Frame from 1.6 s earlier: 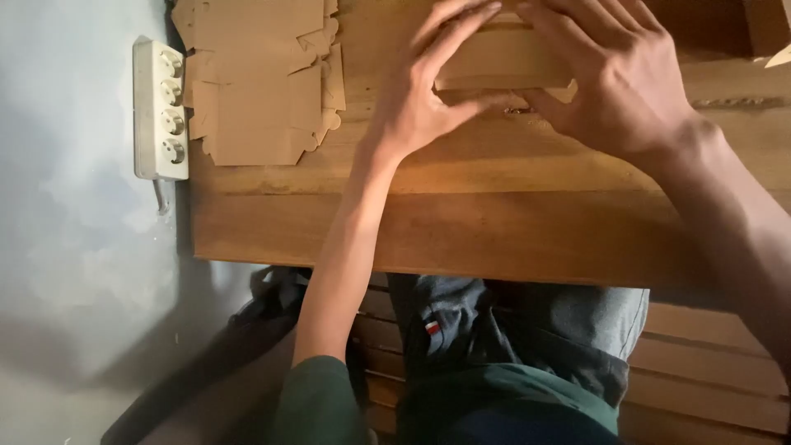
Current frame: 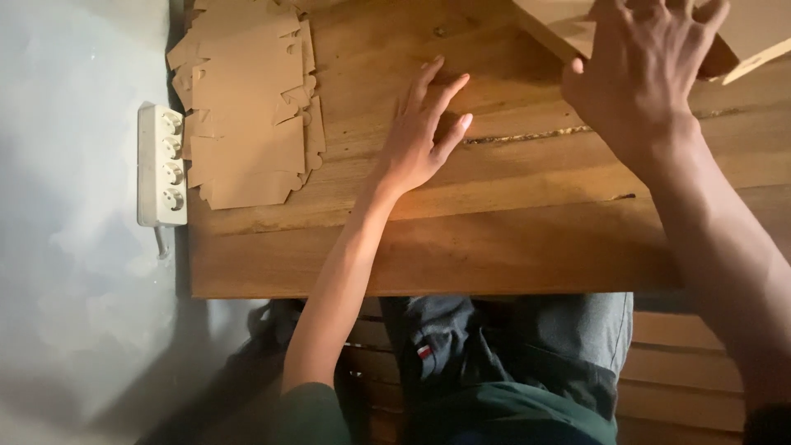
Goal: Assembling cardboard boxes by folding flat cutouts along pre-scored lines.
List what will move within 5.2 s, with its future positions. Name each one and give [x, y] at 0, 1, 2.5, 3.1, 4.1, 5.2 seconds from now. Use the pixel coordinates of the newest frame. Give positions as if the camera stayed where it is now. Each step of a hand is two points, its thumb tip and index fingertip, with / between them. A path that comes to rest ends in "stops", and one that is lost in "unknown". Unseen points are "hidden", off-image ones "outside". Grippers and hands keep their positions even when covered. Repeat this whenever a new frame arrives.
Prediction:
flat cardboard box cutout: [245, 106] [245, 106] [362, 160] [411, 133] [404, 150] [398, 159]
left hand: [468, 120]/[466, 77] [300, 68]/[269, 66] [311, 69]/[290, 106] [458, 143]/[417, 67] [468, 144]/[440, 90] [479, 155]/[424, 70]
right hand: [581, 62]/outside [479, 126]/[472, 82] [459, 136]/[454, 126] [511, 91]/[493, 63] [474, 119]/[467, 97] [493, 137]/[495, 84]

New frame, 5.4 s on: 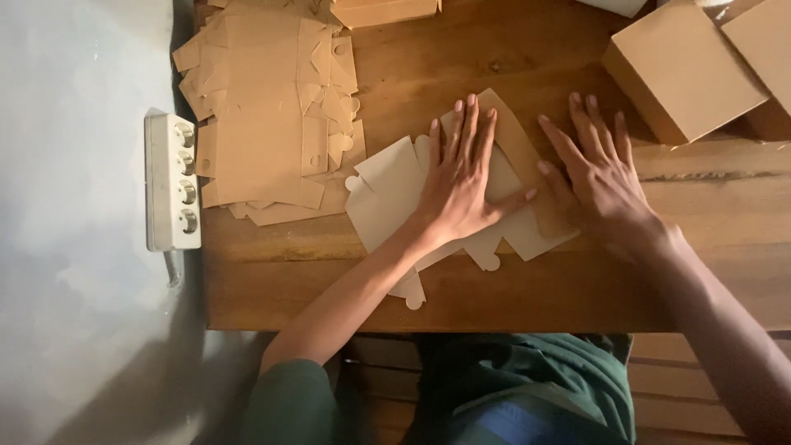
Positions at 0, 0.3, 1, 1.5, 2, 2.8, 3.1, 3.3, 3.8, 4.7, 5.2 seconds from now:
right hand: [543, 166]/[543, 112] [522, 130]/[521, 80] [551, 174]/[561, 116] [561, 190]/[579, 133] [518, 118]/[535, 64] [564, 192]/[579, 138] [571, 201]/[588, 149] [560, 185]/[575, 130] [517, 117]/[533, 64] [560, 207]/[570, 154] [556, 191]/[569, 138]

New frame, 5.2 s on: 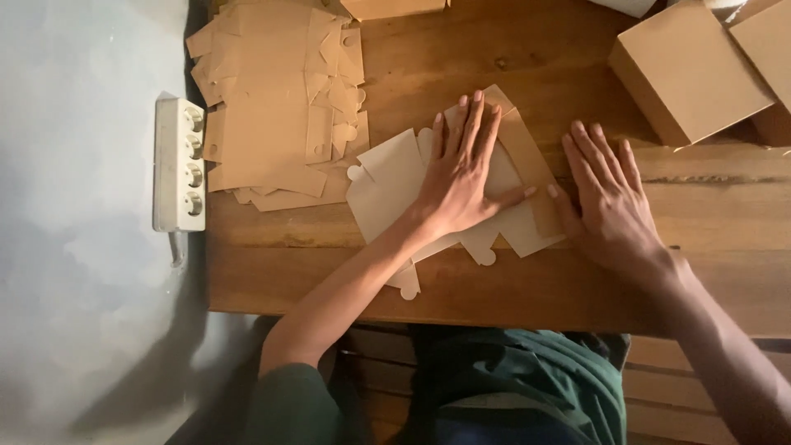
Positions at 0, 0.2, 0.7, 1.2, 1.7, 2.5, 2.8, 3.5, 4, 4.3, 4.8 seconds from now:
flat cardboard box cutout: [457, 189] [457, 188] [456, 189] [472, 171] [539, 168] [462, 145] [457, 143] [461, 156] [468, 154] [466, 155] [459, 161]
left hand: [531, 192]/[494, 106] [533, 194]/[495, 107] [536, 195]/[476, 91] [547, 225]/[569, 180] [623, 121]/[620, 95] [381, 69]/[383, 51] [498, 183]/[492, 102] [511, 180]/[474, 113] [514, 180]/[481, 114] [515, 179]/[490, 111] [519, 187]/[513, 129]
right hand: [552, 187]/[568, 135] [538, 163]/[555, 108] [510, 122]/[529, 75] [570, 124]/[545, 94] [638, 105]/[639, 104] [579, 153]/[562, 169] [563, 145]/[543, 157] [537, 146]/[569, 86] [550, 139]/[565, 81] [539, 129]/[542, 88] [552, 142]/[553, 105]

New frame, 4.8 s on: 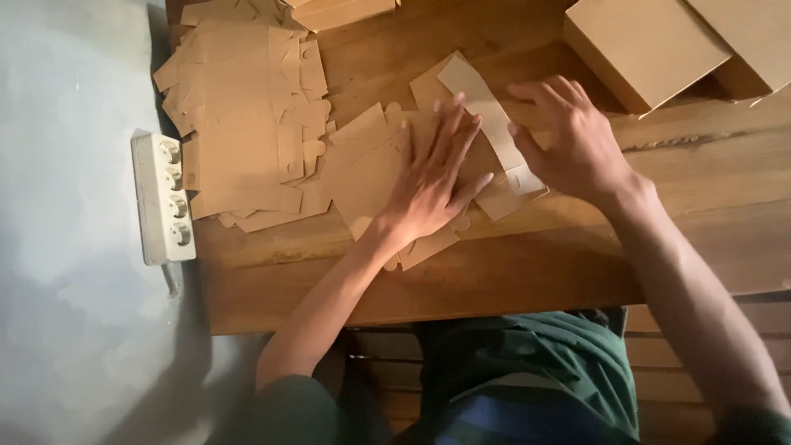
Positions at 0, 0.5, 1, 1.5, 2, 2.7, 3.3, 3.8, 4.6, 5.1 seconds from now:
flat cardboard box cutout: [430, 158] [424, 176] stops
left hand: [493, 176]/[478, 120] [509, 190]/[478, 146] [507, 206]/[477, 146] [506, 205]/[469, 147] [504, 207]/[472, 140] [503, 205]/[475, 146] stops
right hand: [517, 128]/[513, 91] [528, 185]/[557, 125] [506, 169]/[541, 104] [491, 117]/[513, 55] [485, 103]/[501, 44] [526, 194]/[534, 136] [497, 139]/[508, 82] [476, 85]/[486, 32] [526, 215]/[530, 154] [501, 161]/[511, 101]

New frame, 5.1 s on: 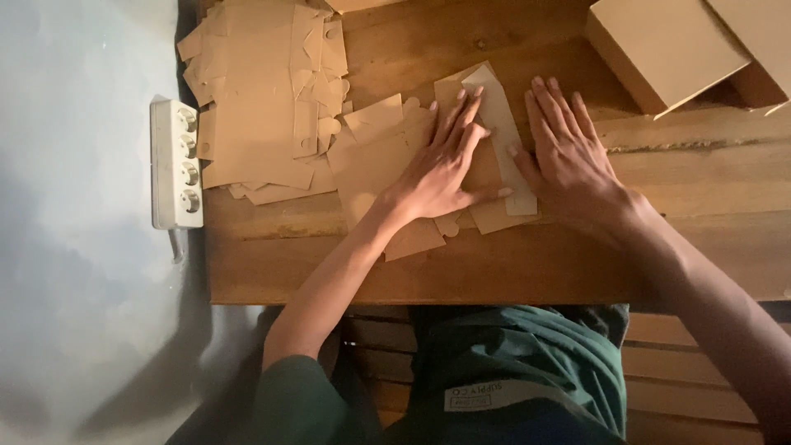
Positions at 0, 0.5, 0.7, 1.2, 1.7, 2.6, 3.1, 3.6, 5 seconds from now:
flat cardboard box cutout: [434, 161] [432, 158] [433, 158] [431, 155] [430, 155] [428, 157] [430, 157] [433, 156] [494, 108]
left hand: [510, 194]/[488, 134] [513, 193]/[490, 131] [514, 193]/[489, 133] [512, 192]/[487, 138] [514, 191]/[490, 135] [514, 192]/[487, 128] [514, 192]/[486, 122] [505, 221]/[465, 85] [515, 189]/[516, 121]
right hand: [514, 149]/[529, 90] [495, 79]/[509, 63] [489, 81]/[500, 29] [519, 151]/[518, 99] [532, 178]/[531, 126] [488, 76]/[499, 46] [506, 131]/[511, 75] [539, 168]/[506, 147] [562, 170]/[569, 151]

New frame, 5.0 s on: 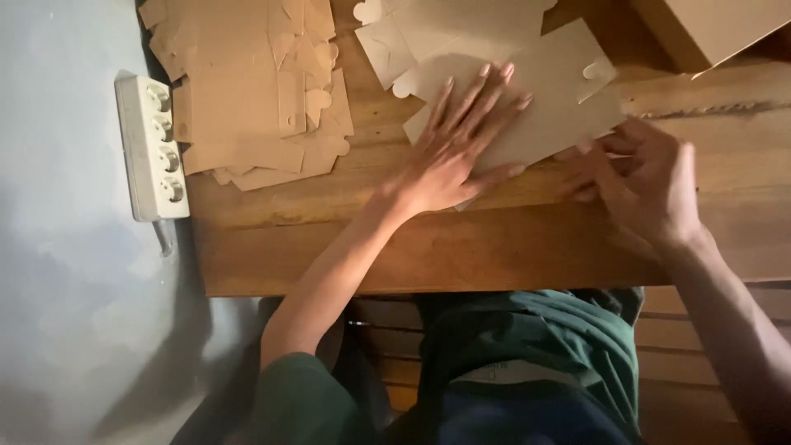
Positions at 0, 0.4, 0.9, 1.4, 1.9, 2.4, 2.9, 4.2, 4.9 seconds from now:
flat cardboard box cutout: [501, 77] [481, 77] [481, 81] [481, 84] [475, 83] [480, 81] [477, 78] [481, 88] [483, 82]
left hand: [523, 168]/[525, 92] [531, 180]/[548, 126] [531, 196]/[542, 140] [536, 198]/[548, 132] [535, 198]/[550, 140] [534, 199]/[544, 132] [535, 196]/[548, 136] [467, 231]/[442, 193] [485, 190]/[487, 177]
right hand: [579, 147]/[586, 125] [585, 148]/[570, 141] [567, 122]/[590, 54] [560, 99]/[573, 31] [579, 141]/[595, 73] [565, 115]/[578, 48] [570, 138]/[584, 69] [535, 131]/[490, 74] [515, 129]/[502, 72]

